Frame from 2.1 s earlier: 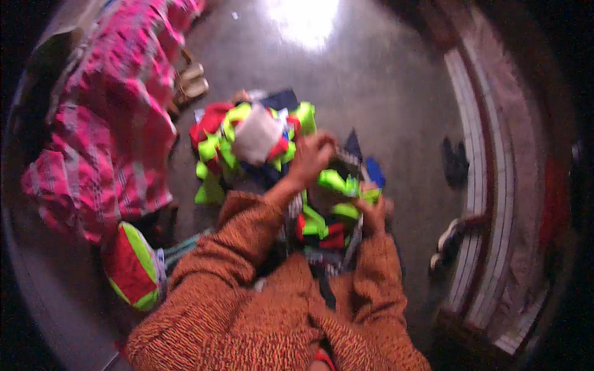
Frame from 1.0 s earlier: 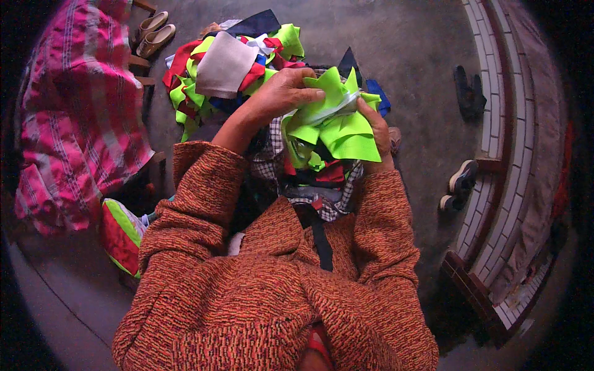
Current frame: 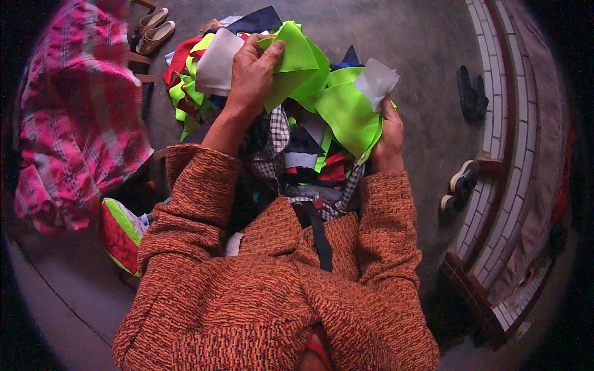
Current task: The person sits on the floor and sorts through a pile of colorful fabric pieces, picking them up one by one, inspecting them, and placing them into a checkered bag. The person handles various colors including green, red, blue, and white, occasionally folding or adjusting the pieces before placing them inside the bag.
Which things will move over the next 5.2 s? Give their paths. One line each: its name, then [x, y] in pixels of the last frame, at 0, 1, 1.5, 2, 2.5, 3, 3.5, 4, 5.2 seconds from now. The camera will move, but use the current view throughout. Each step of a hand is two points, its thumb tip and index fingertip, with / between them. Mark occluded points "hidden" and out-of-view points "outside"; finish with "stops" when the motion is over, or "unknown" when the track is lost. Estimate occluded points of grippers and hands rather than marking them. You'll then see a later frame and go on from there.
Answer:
bunch of neon green and white fabric scraps: [339, 97] [344, 91] [336, 83] [319, 86] [237, 73] [205, 88] stops
bunch of green, grey and black fabric scraps: hidden hidden hidden hidden hidden hidden [309, 150] [305, 147] [335, 136]
left hand: [280, 43]/[281, 43] [296, 48]/[304, 52] [342, 124]/[353, 95] [337, 95]/[337, 79] [325, 78]/[318, 58] [352, 148]/[355, 140] [337, 191]/[342, 180] [339, 182]/[340, 170] [322, 99]/[322, 81]
right hand: [386, 95]/[369, 85] [393, 93]/[373, 78] [358, 91]/[360, 75] [338, 89]/[341, 78] [239, 64]/[235, 54] [343, 113]/[346, 110] [327, 142]/[352, 138] [298, 151]/[312, 131] [340, 149]/[333, 123]

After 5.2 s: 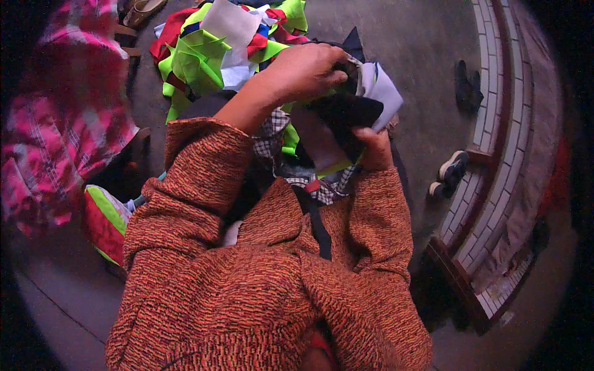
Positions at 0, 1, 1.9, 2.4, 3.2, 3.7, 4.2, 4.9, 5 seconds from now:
bunch of green, grey and black fabric scraps: [348, 116] [364, 92] [363, 79] [367, 84] [355, 63] [308, 64] [214, 30] [228, 29] [228, 29]
left hand: [343, 77]/[342, 59] [357, 64]/[350, 58] [314, 15]/[330, 22] [314, 15]/[325, 22] [364, 120]/[376, 94] [381, 87]/[381, 70] [399, 77]/[396, 58] [384, 176]/[383, 168] [383, 179]/[383, 170]
right hand: [357, 130]/[347, 103] [396, 95]/[393, 82] [396, 90]/[394, 83] [401, 92]/[397, 88] [377, 90]/[368, 80] [342, 78]/[334, 69] [260, 52]/[266, 41] [324, 123]/[345, 124] [318, 122]/[341, 118]

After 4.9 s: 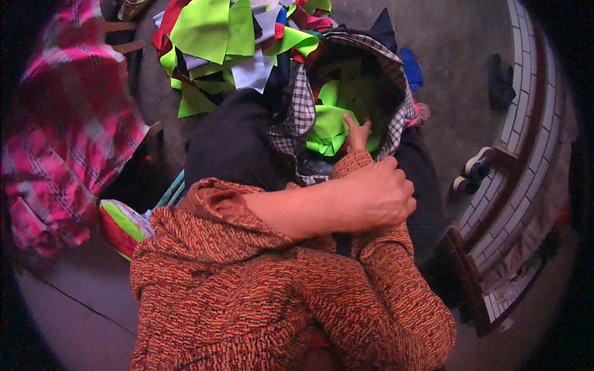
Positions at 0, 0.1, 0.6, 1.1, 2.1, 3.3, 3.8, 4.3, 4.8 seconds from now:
bunch of green, red and white fabric scraps: hidden hidden hidden [348, 126] [361, 135] [383, 124] [395, 130] [397, 115] [398, 151]
left hand: [393, 208]/[393, 199] [390, 211]/[392, 202] [386, 196]/[386, 183] [380, 188]/[381, 178] [387, 74]/[383, 59] [378, 75]/[377, 74] [407, 146]/[400, 129] [397, 66]/[391, 55] [375, 125]/[401, 99]
right hand: [342, 116]/[365, 116] [335, 114]/[361, 109] [311, 105]/[307, 95] [338, 123]/[336, 119] [386, 135]/[386, 108] [426, 103]/[422, 93] [430, 104]/[413, 90] [440, 104]/[421, 85] [455, 129]/[429, 105]

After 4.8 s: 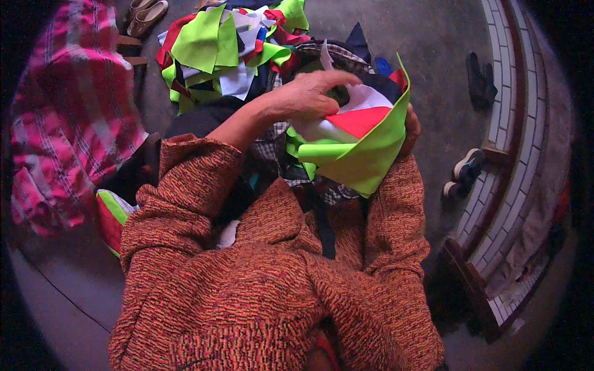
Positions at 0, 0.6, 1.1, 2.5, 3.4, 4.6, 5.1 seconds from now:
bunch of green, red and white fabric scraps: [360, 130] [383, 116] [367, 84] [363, 105] [196, 29] [169, 36] [169, 36]
left hand: [333, 106]/[356, 84] [353, 114]/[355, 109] [308, 38]/[317, 23] [362, 83]/[369, 66] [169, 28]/[151, 29] outside [326, 62]/[346, 38]
right hand: [412, 103]/[384, 87] [429, 100]/[412, 82] [414, 102]/[403, 78] [381, 94]/[379, 71] [379, 79]/[375, 61] [326, 127]/[345, 122] [320, 122]/[328, 105]

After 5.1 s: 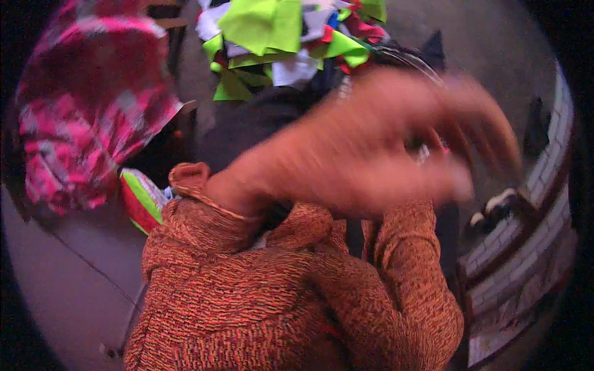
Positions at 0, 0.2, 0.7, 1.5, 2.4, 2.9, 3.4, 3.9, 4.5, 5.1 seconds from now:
bunch of white, navy and green fabric scraps: [374, 105] [374, 106] [375, 109] [405, 154] [418, 115] [412, 110] [423, 118] [420, 104] [279, 45] [262, 31]
left hand: [461, 187]/[496, 164] [383, 340]/[411, 357] [408, 257]/[422, 240] [448, 85]/[443, 77] [448, 118]/[441, 112] [421, 90]/[423, 77] [430, 128]/[434, 109] [411, 107]/[425, 83] [270, 7]/outside [357, 99]/[369, 74]
right hand: [374, 122]/[386, 105] [371, 128]/[372, 114] [374, 155]/[376, 137] [457, 174]/[446, 159] [441, 144]/[447, 120] [456, 153]/[467, 129] [475, 145]/[468, 123] [471, 143]/[473, 117] [447, 121]/[447, 111] [393, 130]/[408, 138]

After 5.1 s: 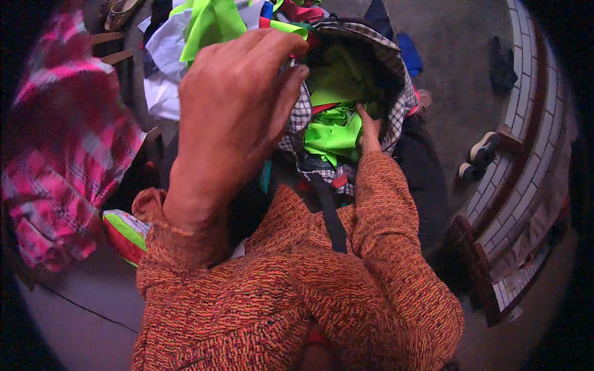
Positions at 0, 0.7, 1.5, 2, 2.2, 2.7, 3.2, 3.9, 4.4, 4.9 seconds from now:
bunch of neon green fabric scraps: [332, 132] [334, 117] [360, 178] [377, 213] [364, 164] [409, 139] [424, 155] [415, 134] [421, 140] outside
left hand: [294, 71]/[299, 43] [318, 85]/[311, 48] [342, 99]/[354, 58] [338, 76]/[358, 63] [324, 60]/[341, 48] [366, 64]/[351, 56] [363, 94]/[386, 84] [383, 124]/[377, 111] [400, 142]/[413, 103] outside
right hand: [356, 104]/[375, 108] [318, 116]/[329, 100] [396, 151]/[391, 111] [405, 155]/[389, 117] [389, 119]/[384, 108] [420, 99]/[415, 93] [444, 102]/[433, 87] [381, 118]/[385, 91] [404, 113]/[404, 94] [425, 89]/[424, 77]

